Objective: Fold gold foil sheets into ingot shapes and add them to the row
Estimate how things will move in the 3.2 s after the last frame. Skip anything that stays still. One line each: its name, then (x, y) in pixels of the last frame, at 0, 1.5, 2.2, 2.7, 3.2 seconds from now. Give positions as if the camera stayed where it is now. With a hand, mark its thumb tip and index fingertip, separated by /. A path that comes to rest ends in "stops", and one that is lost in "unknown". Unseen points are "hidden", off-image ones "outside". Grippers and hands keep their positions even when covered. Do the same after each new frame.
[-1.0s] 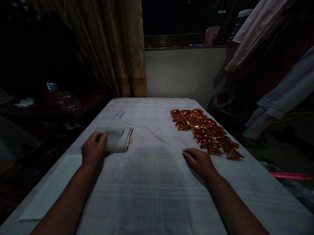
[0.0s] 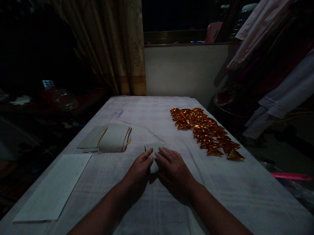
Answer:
curled stack of foil sheets: (115, 138) (122, 136) (117, 136) (115, 136) (115, 138)
left hand: (156, 156)/(154, 148) (119, 136)/(114, 131) unknown
right hand: (160, 170)/(155, 155) (165, 173)/(157, 165) stops

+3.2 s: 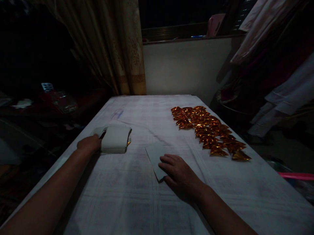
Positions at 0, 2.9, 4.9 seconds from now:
curled stack of foil sheets: (116, 139) (110, 134) (111, 146)
left hand: (105, 140)/(99, 140) (106, 126)/(101, 126) (96, 138)/(95, 131)
right hand: (168, 176)/(158, 167) (169, 174)/(158, 165) (161, 169)/(155, 163)

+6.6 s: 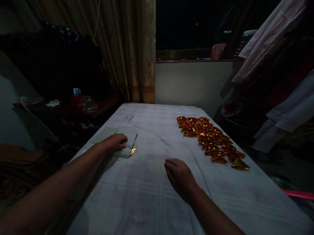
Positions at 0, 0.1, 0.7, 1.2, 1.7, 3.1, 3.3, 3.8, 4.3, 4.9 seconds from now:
gold foil sheet: hidden hidden (154, 150) (161, 158) (162, 174) (162, 166) (161, 164) stops
left hand: (125, 146)/(126, 143) (126, 145)/(126, 144) (153, 145)/(152, 149) (163, 175)/(162, 166) (155, 166)/(158, 164) (157, 158)/(156, 157) (158, 155)/(156, 157) stops
right hand: (168, 168)/(163, 165) (168, 168)/(163, 165) (173, 165)/(170, 152) (171, 168)/(167, 167) (170, 170)/(166, 169) (168, 162)/(168, 162) (168, 160)/(168, 161) (170, 157)/(168, 160) stops

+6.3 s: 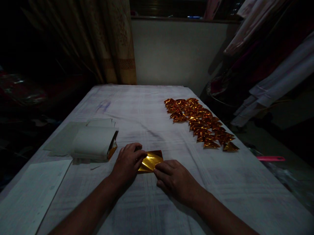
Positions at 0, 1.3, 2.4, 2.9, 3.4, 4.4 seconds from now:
left hand: (143, 156)/(146, 156) (151, 164)/(149, 156) (139, 168)/(141, 153) (139, 169)/(140, 152) (145, 175)/(148, 156) (143, 191)/(147, 168)

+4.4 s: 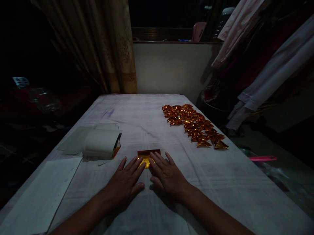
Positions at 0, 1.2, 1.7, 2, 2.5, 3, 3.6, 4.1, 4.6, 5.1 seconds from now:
left hand: (144, 185)/(147, 165) (146, 167)/(147, 170) (145, 165)/(145, 169) (144, 162)/(141, 166) (142, 160)/(140, 164) (142, 158)/(138, 165) (142, 159)/(139, 164) (145, 161)/(149, 160) (137, 167)/(148, 162) (131, 168)/(143, 162)
right hand: (151, 176)/(147, 160) (152, 174)/(152, 157) (160, 164)/(156, 163) (162, 161)/(160, 162) (161, 159)/(161, 161) (162, 158)/(162, 161) (162, 157)/(162, 161) (161, 158)/(159, 159) (161, 158)/(158, 158) (148, 172)/(145, 159)

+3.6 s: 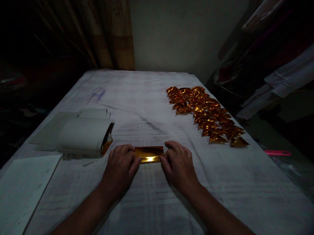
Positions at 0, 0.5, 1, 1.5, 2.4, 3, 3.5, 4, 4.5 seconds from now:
gold foil sheet: (149, 155) (152, 155) (149, 154) (147, 154) (148, 154) (148, 153) (149, 156) (153, 149) (151, 147)
left hand: (139, 157)/(135, 163) (143, 161)/(148, 160) (132, 167)/(147, 161) (125, 169)/(140, 162) (151, 177)/(154, 163) (140, 163)/(137, 165) (137, 159)/(133, 161) (146, 169)/(148, 156) (143, 169)/(150, 156)
right hand: (164, 155)/(164, 160) (163, 156)/(160, 156) (163, 155)/(159, 155) (147, 174)/(143, 158) (158, 176)/(157, 158) (164, 152)/(159, 143) (162, 158)/(157, 154) (161, 158)/(157, 152) (155, 172)/(144, 158)

